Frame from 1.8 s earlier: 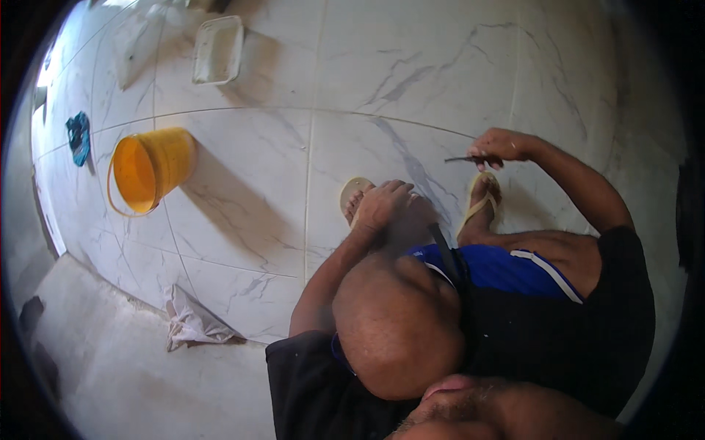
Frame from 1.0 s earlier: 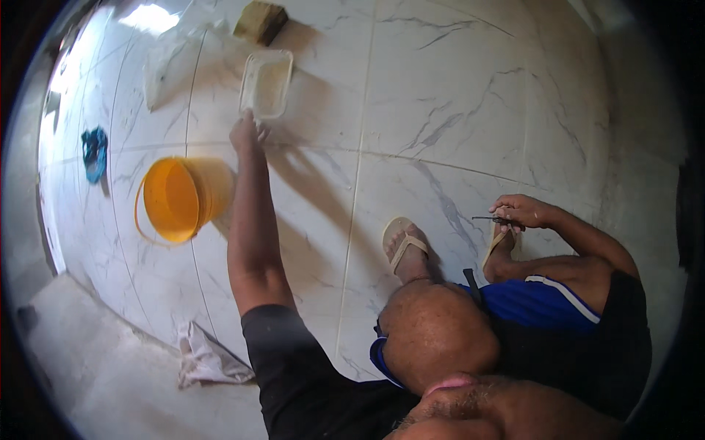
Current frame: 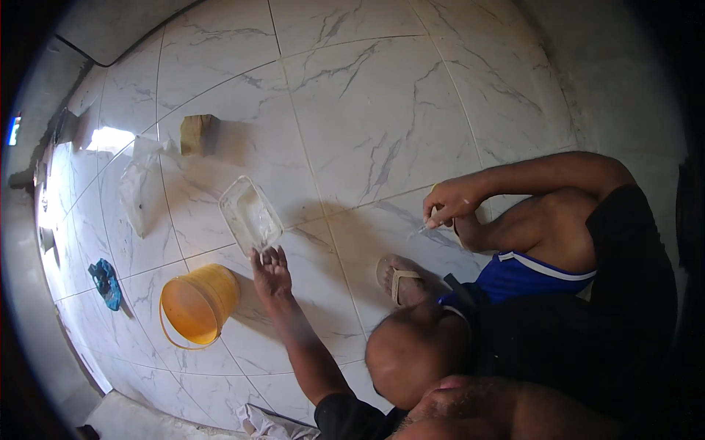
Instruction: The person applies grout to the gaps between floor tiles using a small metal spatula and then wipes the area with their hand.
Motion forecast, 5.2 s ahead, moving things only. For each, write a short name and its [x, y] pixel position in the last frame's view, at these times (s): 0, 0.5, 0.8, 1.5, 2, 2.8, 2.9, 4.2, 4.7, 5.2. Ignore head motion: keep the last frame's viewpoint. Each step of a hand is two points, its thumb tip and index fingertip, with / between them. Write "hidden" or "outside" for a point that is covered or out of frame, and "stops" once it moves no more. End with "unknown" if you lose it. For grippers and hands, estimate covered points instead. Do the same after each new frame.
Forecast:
white rectangular plastic grout tub: [251, 217] [282, 226] [303, 176] [388, 35] [402, 21] [405, 21] [406, 22] [400, 23] [385, 26] [379, 27]
small metal spatula: [425, 227] [404, 184] [423, 152] [451, 123] [426, 195] stops
left hand: [253, 250]/[259, 245] [272, 276]/[272, 266] [275, 239]/[272, 230] [369, 50]/[348, 42] [392, 31]/[368, 18] [400, 32]/[377, 15] [400, 33]/[379, 14] [396, 33]/[374, 13] [379, 38]/[358, 17] [376, 39]/[355, 18]
right hand: [431, 226]/[434, 221] [411, 186]/[408, 186] [426, 155]/[422, 160] [456, 128]/[449, 131] [430, 195]/[422, 201] [430, 193]/[421, 200] [429, 193]/[421, 200] stops

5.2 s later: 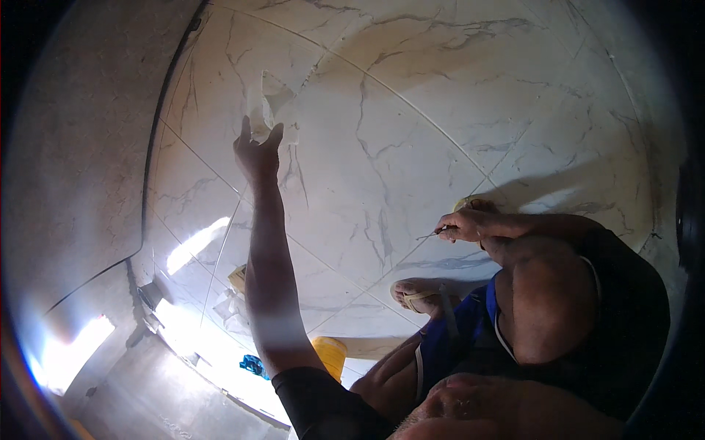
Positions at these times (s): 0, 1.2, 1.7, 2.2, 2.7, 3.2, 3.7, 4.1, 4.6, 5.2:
white rectangular plastic grout tub: [273, 106] [268, 119] [271, 146] [320, 213] [328, 214] stops
small metal spatula: [436, 232] [437, 232] [422, 190] [293, 101] [289, 103] [317, 58] [312, 64] [323, 56] [314, 52] [328, 37]
left hand: [282, 126]/[247, 117] [276, 140]/[241, 132] [273, 175]/[266, 166] [317, 243]/[322, 232] [333, 240]/[322, 241] [338, 236]/[322, 238] [335, 237]/[324, 237] [338, 235]/[322, 237] stops
right hand: [440, 236]/[439, 233] [441, 237]/[440, 233] [431, 194]/[428, 188] [303, 96]/[296, 88] [298, 98]/[297, 91] [325, 57]/[320, 51] [320, 61]/[319, 55] [332, 55]/[329, 48] [319, 48]/[319, 40] [332, 38]/[336, 29]

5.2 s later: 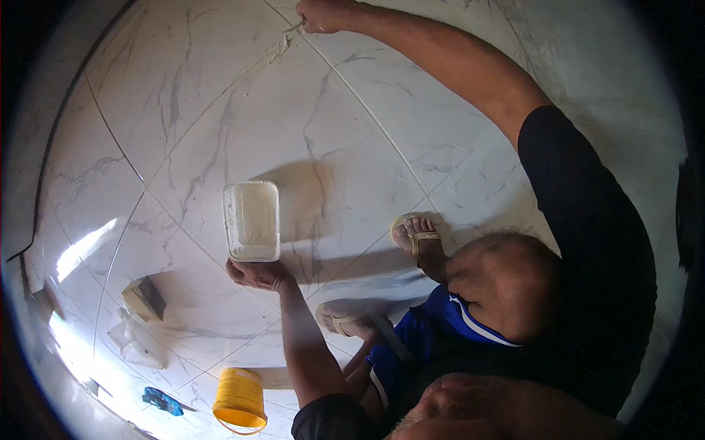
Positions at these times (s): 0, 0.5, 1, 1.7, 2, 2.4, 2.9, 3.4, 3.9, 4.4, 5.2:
small metal spatula: [296, 25] [299, 27] [272, 103] [306, 45] [292, 29] [286, 35] [267, 62] [237, 92] [220, 98] [222, 85] [227, 77]
right hand: [301, 27]/[307, 21] [308, 29]/[316, 24] [287, 100]/[291, 96] [317, 46]/[322, 39] [306, 24]/[306, 20] [297, 30]/[297, 26] [269, 47]/[267, 46] [223, 78]/[222, 78] [212, 86]/[212, 81] [230, 79]/[231, 67] [233, 65]/[226, 67]

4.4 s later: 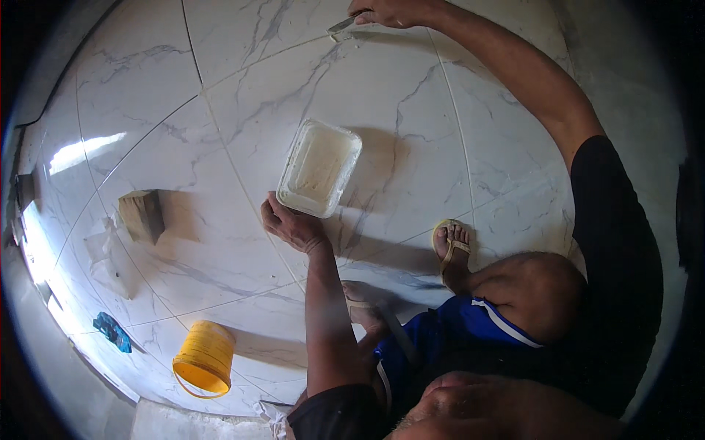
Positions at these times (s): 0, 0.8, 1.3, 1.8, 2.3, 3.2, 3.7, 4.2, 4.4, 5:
small metal spatula: [345, 23] [354, 20] [345, 16] [361, 10] [385, 15] outside [352, 21] [225, 62] [218, 63] [229, 60]
right hand: [359, 22]/[360, 12] [366, 12]/[357, 10] [353, 15]/[344, 17] [368, 8]/[359, 13] [401, 6]/[392, 8] [441, 4]/outside [371, 21]/[357, 11] [240, 60]/[228, 56] [233, 62]/[222, 57] [242, 54]/[236, 56]

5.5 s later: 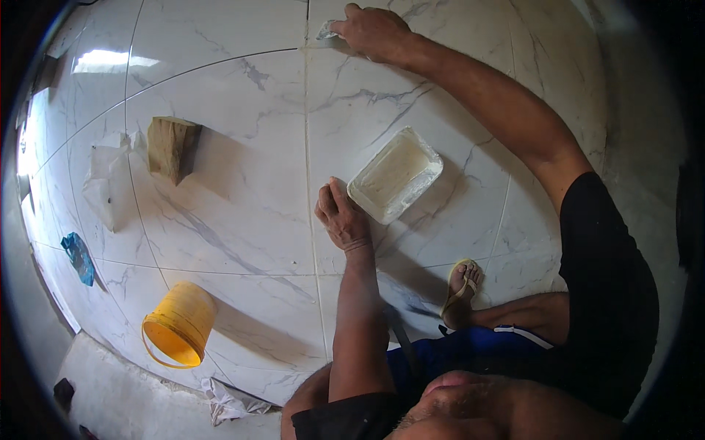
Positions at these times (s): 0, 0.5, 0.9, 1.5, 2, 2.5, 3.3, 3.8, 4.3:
small metal spatula: [329, 31] [324, 36] [331, 54] [321, 26] [436, 47] [501, 66] outside [323, 7] [320, 6]
right hand: [346, 40]/[341, 35] [345, 41]/[335, 36] [346, 51]/[348, 49] [333, 23]/[335, 24] [447, 51]/[447, 47] [516, 76]/[514, 74] outside/[369, 1] [341, 11]/[337, 9] [347, 14]/[345, 11]

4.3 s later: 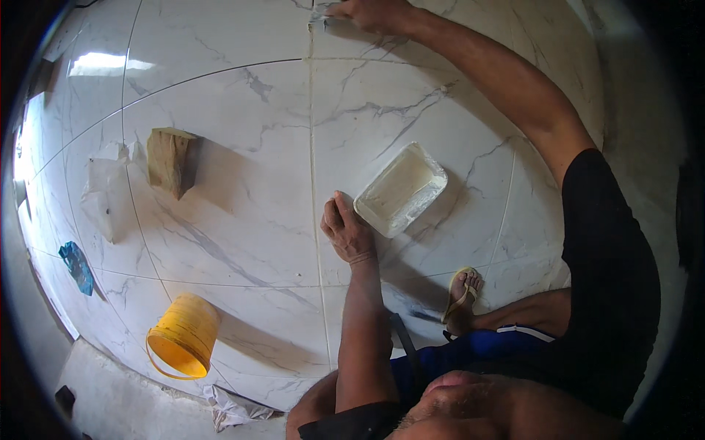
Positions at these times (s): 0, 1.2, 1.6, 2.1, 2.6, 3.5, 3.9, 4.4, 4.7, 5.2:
small metal spatula: [324, 13] [332, 22] [328, 19] [322, 15] [340, 34] [331, 10] [333, 10] [335, 11] [330, 30] [309, 46]
right hand: [351, 23]/[350, 19] [344, 17]/[345, 16] [332, 24]/[336, 23] [334, 9]/[341, 9] [352, 28]/[351, 22] [352, 2]/[352, 1] [346, 11]/[336, 9] [335, 5]/[336, 3] [341, 24]/[349, 21] [339, 40]/[341, 39]

